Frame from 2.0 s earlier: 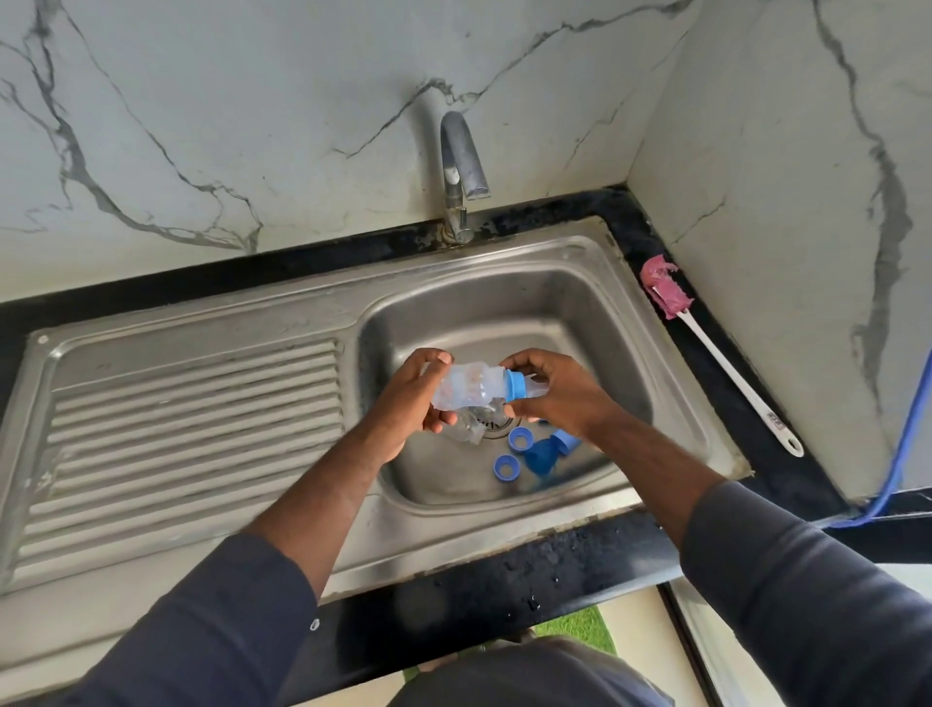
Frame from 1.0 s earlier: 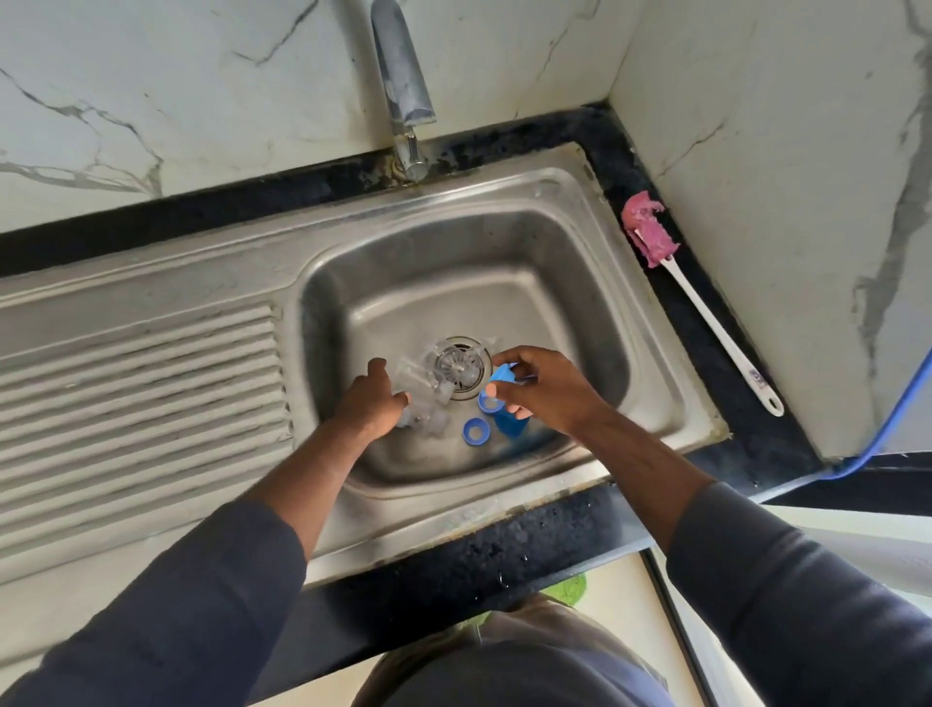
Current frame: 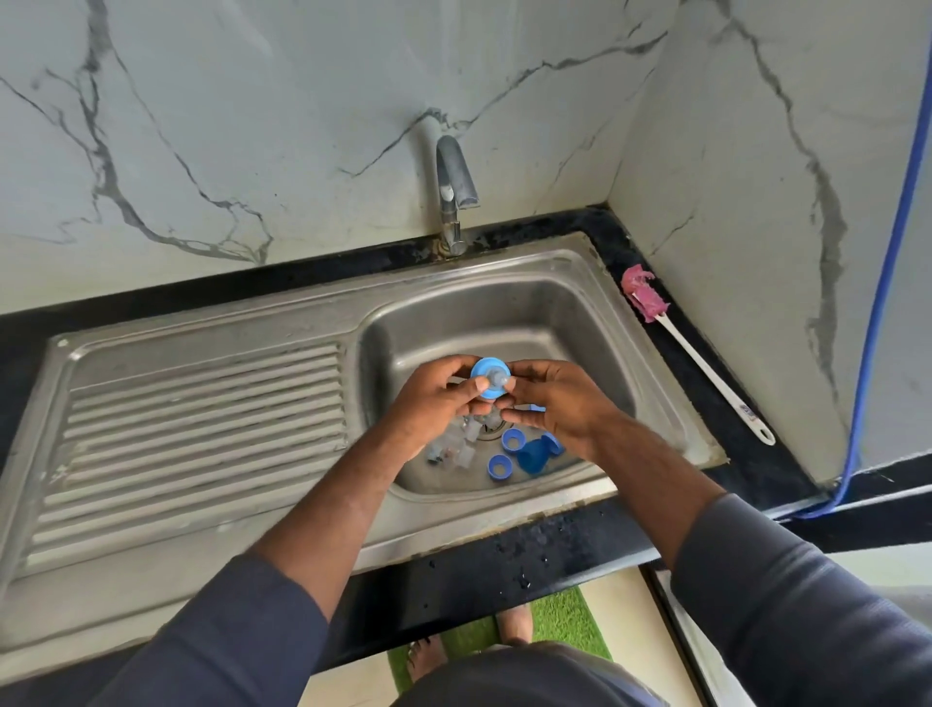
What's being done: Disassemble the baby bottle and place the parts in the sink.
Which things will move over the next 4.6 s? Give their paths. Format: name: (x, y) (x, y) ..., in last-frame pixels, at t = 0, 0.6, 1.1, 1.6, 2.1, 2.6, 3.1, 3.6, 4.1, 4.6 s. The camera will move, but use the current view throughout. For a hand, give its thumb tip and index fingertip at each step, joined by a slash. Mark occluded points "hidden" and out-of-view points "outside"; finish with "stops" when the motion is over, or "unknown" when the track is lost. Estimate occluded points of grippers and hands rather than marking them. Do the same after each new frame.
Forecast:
light blue bottle collar ring: (491, 378) (510, 376) (505, 385) (482, 396) (474, 414) (485, 399) (501, 415) (499, 408) (506, 410) (495, 418)
clear silicone bottle nipple: (495, 380) (509, 383) (496, 392) (484, 401) hidden hidden hidden hidden (482, 408) (473, 407)
left hand: (488, 379)/(492, 368) (510, 380)/(509, 372) (511, 394)/(506, 385) (489, 398)/(480, 398) (488, 429)/(480, 420) (500, 400)/(495, 400) (482, 402)/(496, 407) (483, 407)/(493, 398) (476, 404)/(480, 407) (472, 402)/(471, 398)
right hand: (500, 384)/(495, 376) (510, 382)/(510, 375) (523, 394)/(520, 381) (495, 395)/(472, 406) (476, 423)/(468, 411) (492, 416)/(480, 400) (511, 423)/(498, 418) (506, 416)/(505, 405) (510, 421)/(499, 410) (504, 416)/(481, 397)

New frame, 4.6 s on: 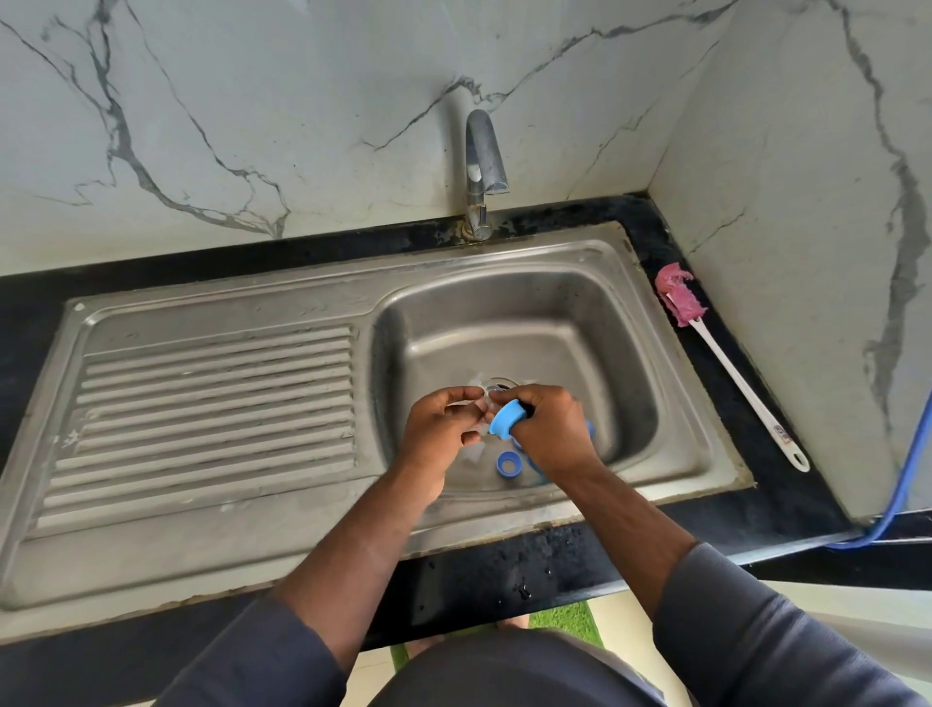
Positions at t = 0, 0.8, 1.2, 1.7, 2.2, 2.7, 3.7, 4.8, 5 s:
light blue bottle collar ring: (507, 420) (513, 412) (547, 407) (536, 411) (525, 414) stops
left hand: (484, 402)/(484, 397) (477, 406)/(484, 395) (484, 400)/(490, 398) (507, 421)/(511, 403) (477, 422)/(472, 428) (476, 443)/(478, 428) (493, 423)/(483, 407) (438, 391)/(450, 396) (435, 374)/(447, 382)
right hand: (517, 418)/(494, 396) (518, 416)/(498, 401) (555, 404)/(537, 399) (538, 411)/(531, 403) (529, 424)/(533, 412) (546, 397)/(540, 407) (540, 400)/(546, 402) (500, 381)/(491, 390) (499, 366)/(487, 375)

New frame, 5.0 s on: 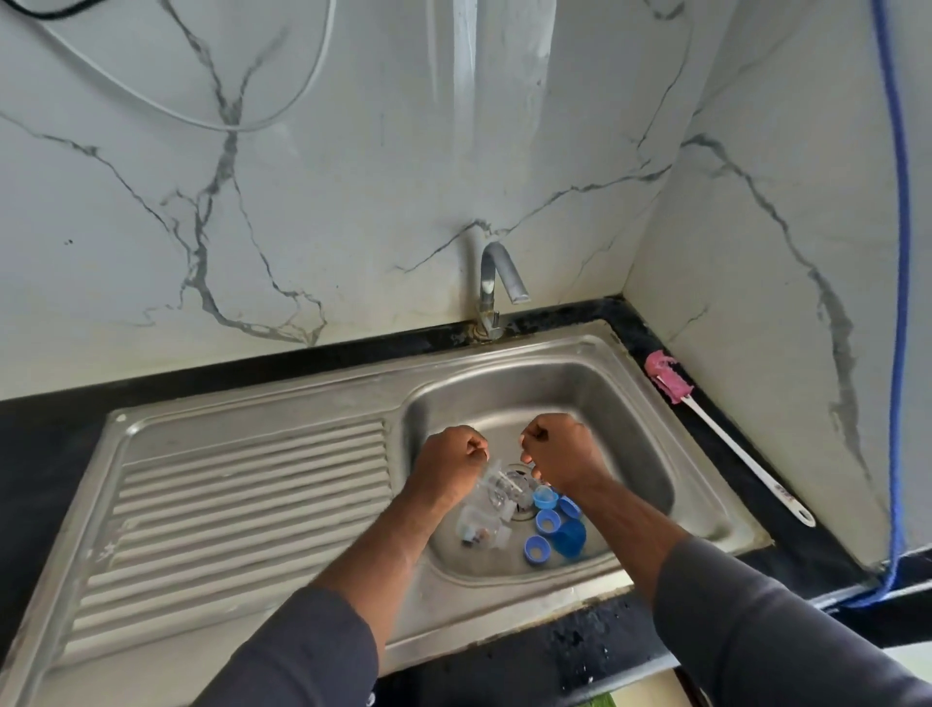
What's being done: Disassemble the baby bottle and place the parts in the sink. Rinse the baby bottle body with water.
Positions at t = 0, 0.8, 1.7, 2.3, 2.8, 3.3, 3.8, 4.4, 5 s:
clear baby bottle body with cartoon print: (482, 531) (482, 531) (482, 531) (482, 531) (482, 531) (491, 540) (503, 500) (501, 374) (500, 388)
left hand: (477, 455)/(490, 461) (495, 313)/(497, 318) (491, 309)/(489, 323) (492, 309)/(493, 321) (492, 437)/(503, 432) (479, 512)/(476, 518) (510, 511)/(488, 487) (529, 371)/(505, 367) (510, 363)/(506, 370)
right hand: (535, 443)/(526, 452) (538, 370)/(531, 360) (520, 368)/(515, 354) (513, 364)/(512, 351) (547, 419)/(540, 410) (502, 523)/(511, 518) (517, 476)/(525, 476) (514, 354)/(510, 349) (502, 377)/(496, 369)

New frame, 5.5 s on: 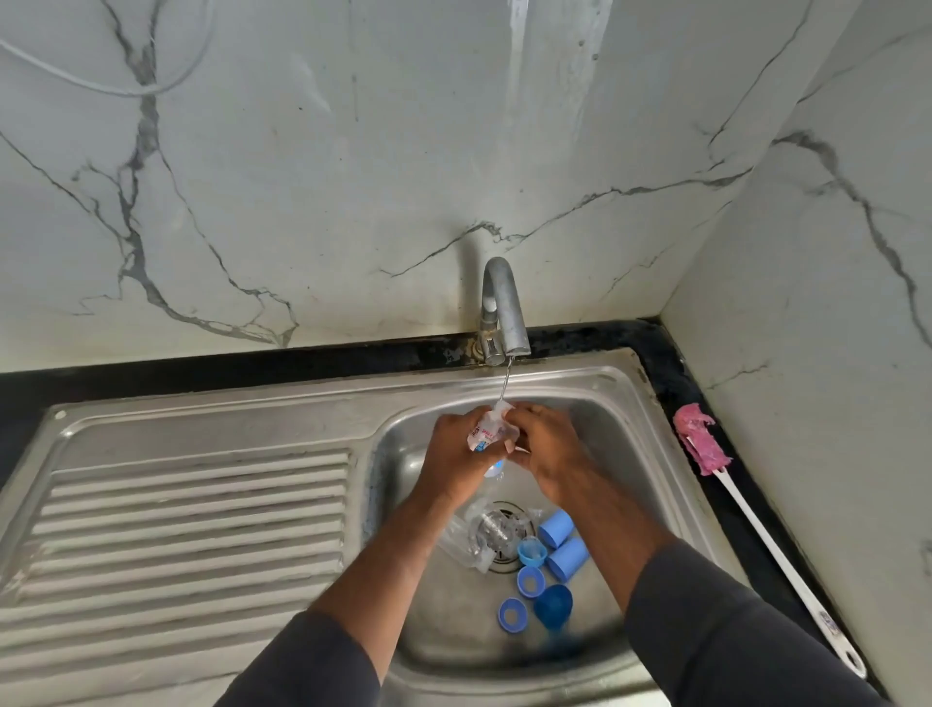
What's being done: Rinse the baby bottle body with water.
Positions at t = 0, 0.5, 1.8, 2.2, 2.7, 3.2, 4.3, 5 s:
clear baby bottle body with cartoon print: (492, 436) (491, 429) (485, 404) (491, 426) (493, 412) (485, 435) (497, 409) (494, 419)
left hand: (516, 441)/(510, 427) (512, 419)/(503, 410) (475, 400)/(469, 387) (475, 428)/(480, 442) (445, 448)/(452, 450) (449, 434)/(456, 434) (442, 424)/(454, 416) (509, 395)/(495, 410)
right hand: (504, 416)/(497, 414) (500, 399)/(502, 396) (486, 418)/(488, 399) (473, 441)/(485, 410) (488, 424)/(505, 385) (479, 448)/(493, 414) (489, 429)/(507, 396) (517, 396)/(496, 412)

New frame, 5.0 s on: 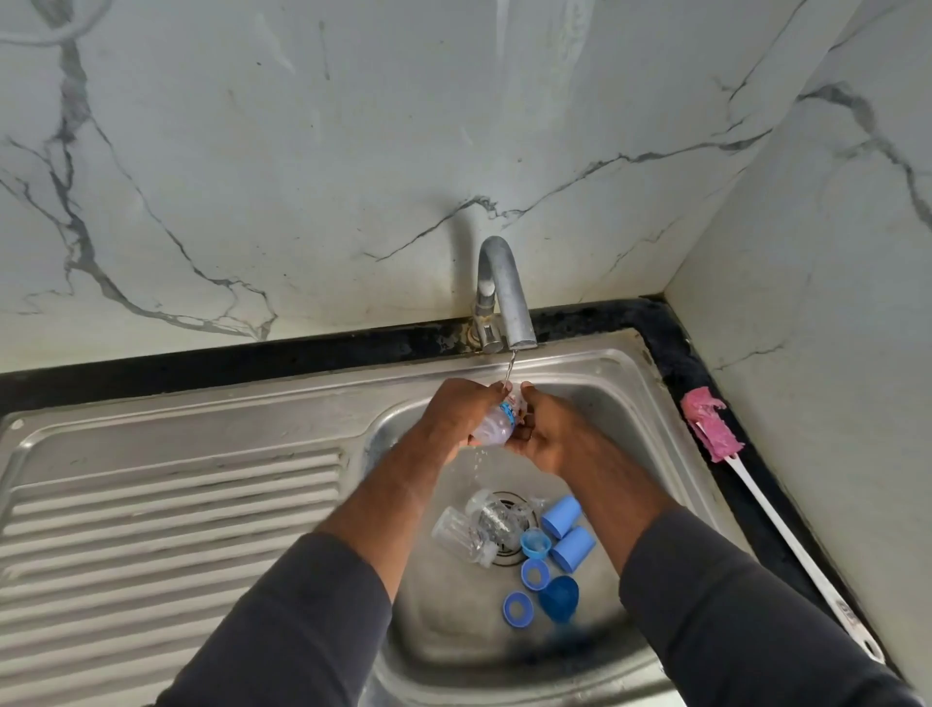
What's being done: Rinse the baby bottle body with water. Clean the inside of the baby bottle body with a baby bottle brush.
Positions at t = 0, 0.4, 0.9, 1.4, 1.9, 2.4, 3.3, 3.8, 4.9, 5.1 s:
clear baby bottle body with cartoon print: (498, 417) (474, 436) (473, 487) (541, 502) (577, 520) (531, 541) (412, 521) (428, 483) (465, 444) (467, 449)
pink sponge bottle brush with white handle: (773, 518) (773, 518) (773, 518) (773, 518) (770, 502) (710, 498) (515, 572) (538, 541) (585, 520) (589, 524)
left hand: (511, 386)/(496, 403) (497, 420)/(487, 420) (494, 472)/(475, 474) (560, 501)/(550, 497) (579, 511)/(583, 509) (545, 537)/(532, 523) (400, 497)/(426, 497) (416, 475)/(440, 465) (446, 439)/(473, 435) (453, 449)/(476, 439)
right hand: (519, 387)/(497, 404) (493, 424)/(482, 427) (509, 477)/(496, 469) (609, 519)/(587, 496) (788, 522)/(798, 524) (727, 531)/(735, 538) (544, 603)/(551, 624) (566, 580)/(573, 606) (610, 546)/(627, 556) (613, 552)/(630, 562)

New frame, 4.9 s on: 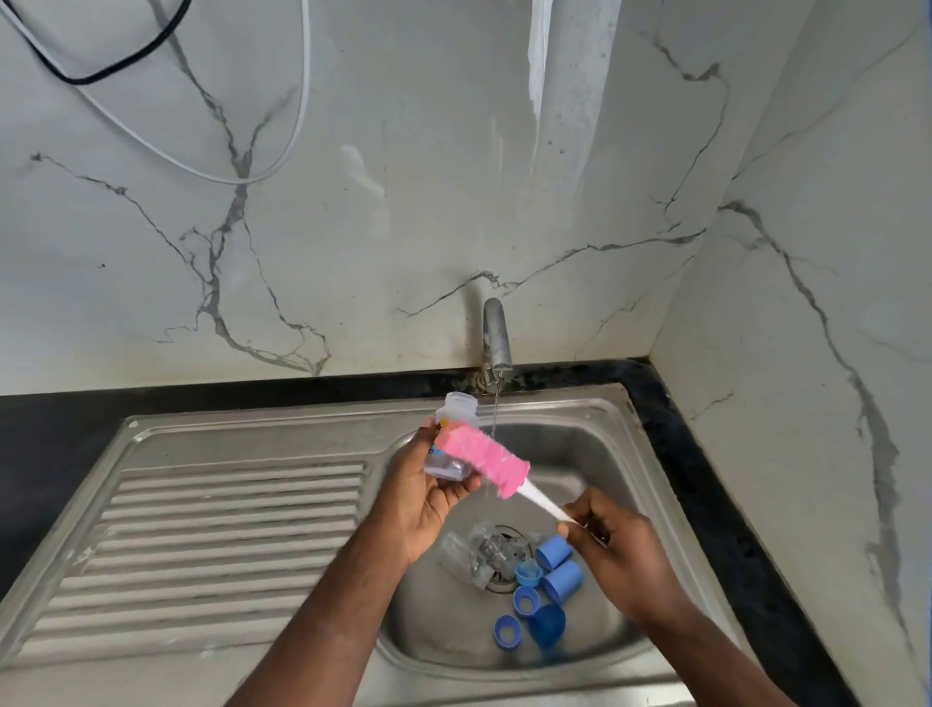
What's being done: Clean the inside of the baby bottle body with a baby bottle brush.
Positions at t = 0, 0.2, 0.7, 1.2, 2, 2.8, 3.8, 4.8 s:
clear baby bottle body with cartoon print: (453, 433) (454, 436) (445, 436) (431, 444) (410, 439) (387, 456) (410, 458) (448, 462)
pink sponge bottle brush with white handle: (540, 499) (542, 500) (551, 498) (541, 496) (503, 527) (511, 526) (514, 526) (556, 524)
left hand: (438, 424)/(460, 430) (442, 430)/(462, 433) (431, 422)/(459, 431) (417, 418)/(452, 426) (383, 431)/(426, 442) (383, 443)/(430, 442) (381, 431)/(431, 441) (457, 440)/(457, 440)
right hand: (562, 525)/(573, 531) (563, 528)/(574, 534) (567, 531)/(577, 537) (557, 529)/(569, 537) (527, 554)/(534, 561) (526, 568)/(536, 584) (528, 567)/(539, 584) (572, 559)/(589, 568)

